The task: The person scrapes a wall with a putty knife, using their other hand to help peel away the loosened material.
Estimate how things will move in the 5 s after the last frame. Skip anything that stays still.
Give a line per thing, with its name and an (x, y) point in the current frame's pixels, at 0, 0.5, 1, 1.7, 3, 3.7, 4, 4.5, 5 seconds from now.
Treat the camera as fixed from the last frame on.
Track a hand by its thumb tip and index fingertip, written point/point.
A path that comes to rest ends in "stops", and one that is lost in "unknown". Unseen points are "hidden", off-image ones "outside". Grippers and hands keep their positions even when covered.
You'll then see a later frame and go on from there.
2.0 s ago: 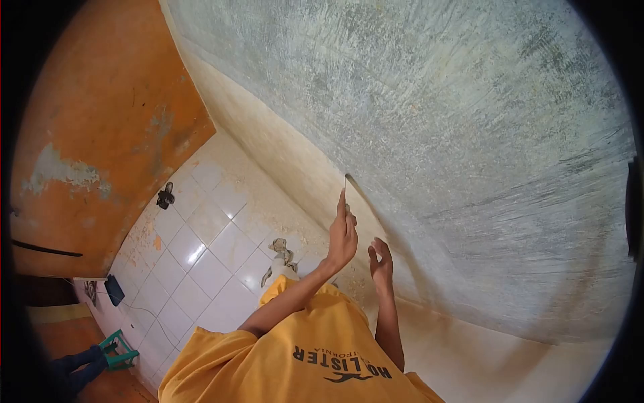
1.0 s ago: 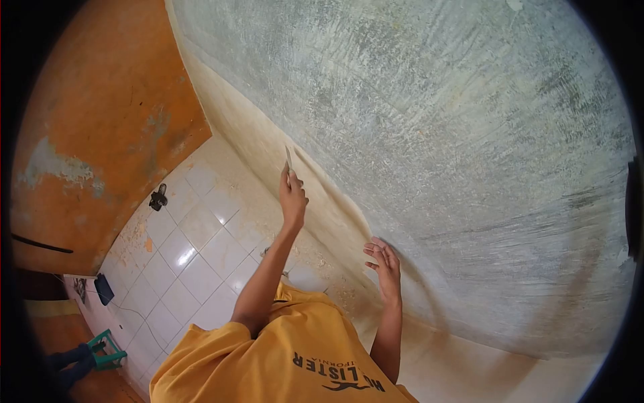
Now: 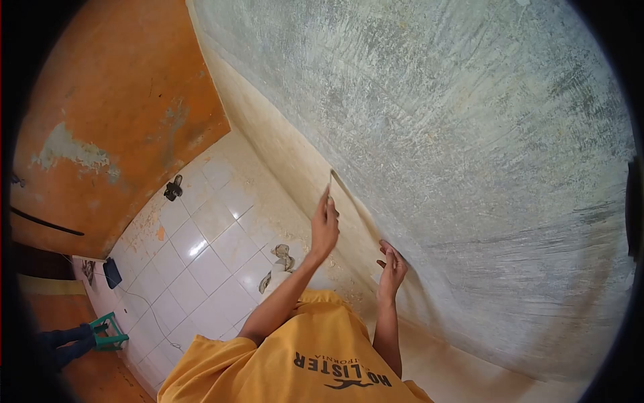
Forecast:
putty knife with green handle: (328, 191) (339, 202) (339, 200) (352, 255) (367, 229) (368, 234) (364, 231) (358, 222) (352, 217)
left hand: (332, 200)/(328, 187) (339, 215)/(335, 197) (340, 212)/(339, 196) (344, 253)/(344, 249) (280, 207)/(296, 216) (290, 193)/(301, 207) (292, 193)/(304, 207) (279, 191)/(294, 203) (275, 183)/(290, 194)
right hand: (391, 249)/(384, 243) (388, 247)/(382, 242) (384, 246)/(378, 240) (352, 259)/(348, 254) (364, 240)/(368, 227) (363, 246)/(370, 236) (359, 241)/(366, 231) (355, 235)/(361, 223) (349, 227)/(356, 216)

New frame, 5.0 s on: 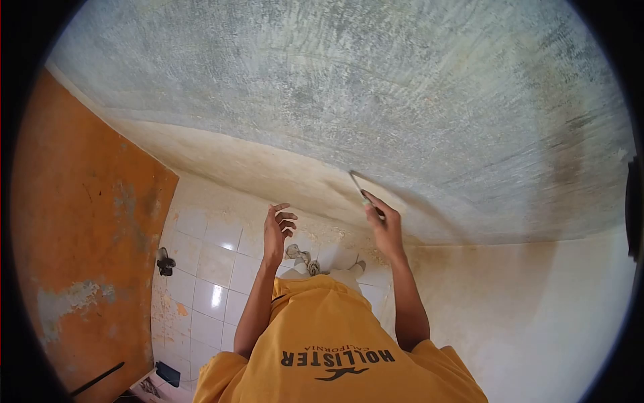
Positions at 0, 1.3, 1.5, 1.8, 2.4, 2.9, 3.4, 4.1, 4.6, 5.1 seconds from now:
putty knife with green handle: (363, 194) (374, 198) (341, 189) (354, 192) (364, 195) (352, 192) (363, 196) (345, 188) (343, 189) (336, 186)
right hand: (366, 206)/(365, 191) (373, 206)/(372, 193) (348, 199)/(348, 185) (357, 202)/(356, 191) (367, 205)/(365, 190) (357, 203)/(357, 188) (360, 207)/(359, 194) (348, 199)/(348, 186) (344, 201)/(344, 186) (342, 196)/(342, 181)

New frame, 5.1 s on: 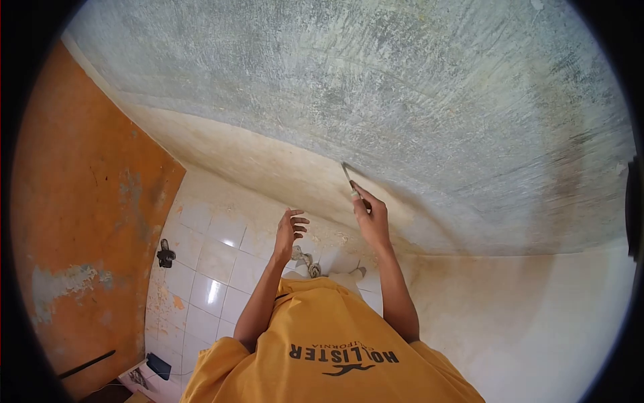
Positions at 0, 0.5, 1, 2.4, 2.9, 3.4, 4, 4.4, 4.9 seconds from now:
putty knife with green handle: (353, 187) (366, 203) (364, 193) (385, 227) (333, 183) (327, 177) (348, 193) (359, 193) (373, 197)
left hand: (288, 209)/(304, 213) (278, 214)/(294, 217) (285, 223)/(300, 225) (274, 193)/(284, 199) (256, 151)/(246, 125) (264, 148)/(245, 114) (293, 145)/(268, 110) (300, 145)/(270, 112) (310, 149)/(280, 120)
right hand: (358, 197)/(359, 182) (365, 220)/(369, 201) (366, 205)/(365, 192) (382, 233)/(381, 227) (328, 183)/(339, 178) (332, 181)/(328, 179) (346, 197)/(345, 193) (359, 194)/(360, 187) (373, 199)/(367, 198)

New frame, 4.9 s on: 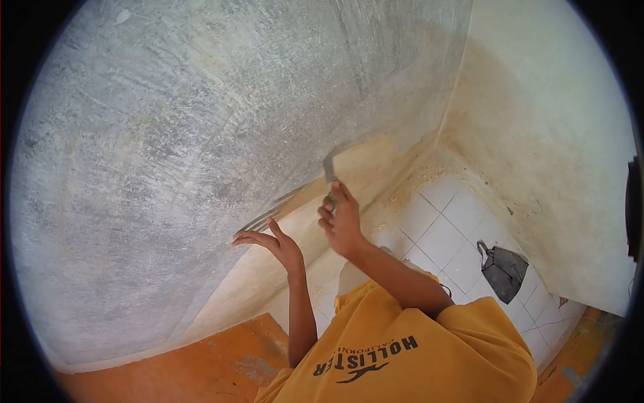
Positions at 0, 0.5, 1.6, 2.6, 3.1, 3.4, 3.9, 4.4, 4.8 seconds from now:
putty knife with green handle: (331, 181) (344, 173) (341, 176) (329, 181) (338, 178) (335, 180) (329, 187) (345, 176) (335, 184)
left hand: (268, 220)/(236, 234) (273, 218)/(241, 230) (288, 214)/(247, 217) (291, 219)/(249, 219) (284, 210)/(249, 219) (287, 208)/(250, 219) (286, 209)/(250, 218) (285, 212)/(250, 218) (288, 217)/(255, 216)
right hand: (333, 183)/(330, 188) (344, 174)/(340, 177) (343, 178)/(339, 181) (331, 185)/(327, 187) (338, 181)/(331, 179) (337, 181)/(333, 183) (331, 188)/(324, 187) (346, 175)/(340, 174) (336, 185)/(330, 189)

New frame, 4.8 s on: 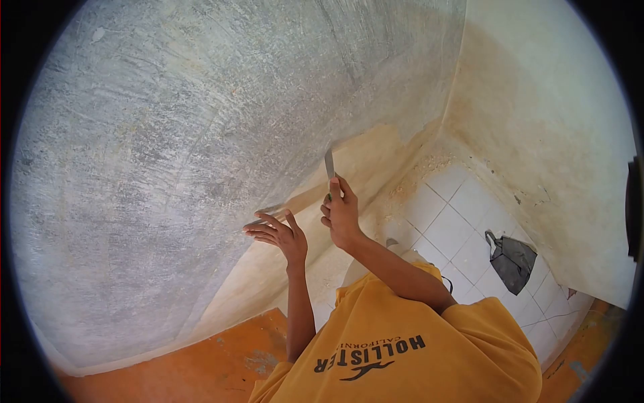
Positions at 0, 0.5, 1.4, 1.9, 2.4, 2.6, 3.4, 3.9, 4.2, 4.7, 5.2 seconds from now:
putty knife with green handle: (331, 177) (337, 171) (334, 178) (326, 177) (335, 176) (332, 178) (393, 245) (400, 259) (408, 240) (469, 204) (449, 207)
right hand: (332, 178)/(327, 183) (337, 174)/(331, 173) (337, 177)/(331, 175) (329, 180)/(323, 175) (339, 178)/(333, 172) (338, 180)/(334, 183) (390, 251)/(390, 248) (401, 266)/(399, 260) (412, 246)/(407, 234) (477, 212)/(472, 187) (459, 213)/(452, 184)

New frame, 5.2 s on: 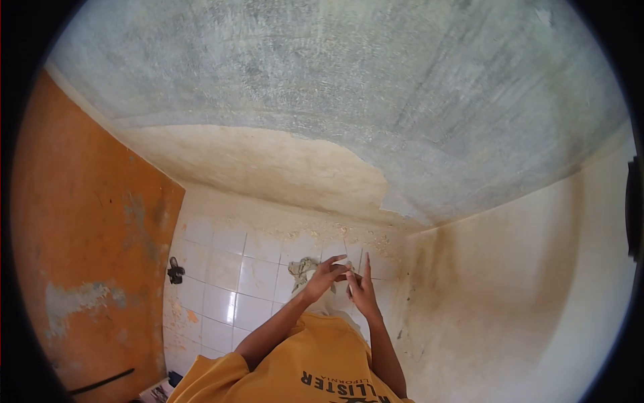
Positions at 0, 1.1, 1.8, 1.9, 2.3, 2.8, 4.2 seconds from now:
putty knife with green handle: (349, 264) (356, 161) (354, 161) (356, 159) (363, 161) (350, 160) (354, 159)
left hand: (345, 264)/(346, 256) (368, 165)/(352, 156) (367, 161)/(351, 154) (368, 161)/(352, 154) (368, 162)/(353, 155) (362, 159)/(348, 154) (357, 159)/(344, 151)
right hand: (350, 274)/(369, 255) (419, 180)/(416, 172) (413, 177)/(411, 172) (410, 178)/(408, 173) (408, 182)/(406, 175) (402, 185)/(401, 179) (400, 187)/(400, 180)

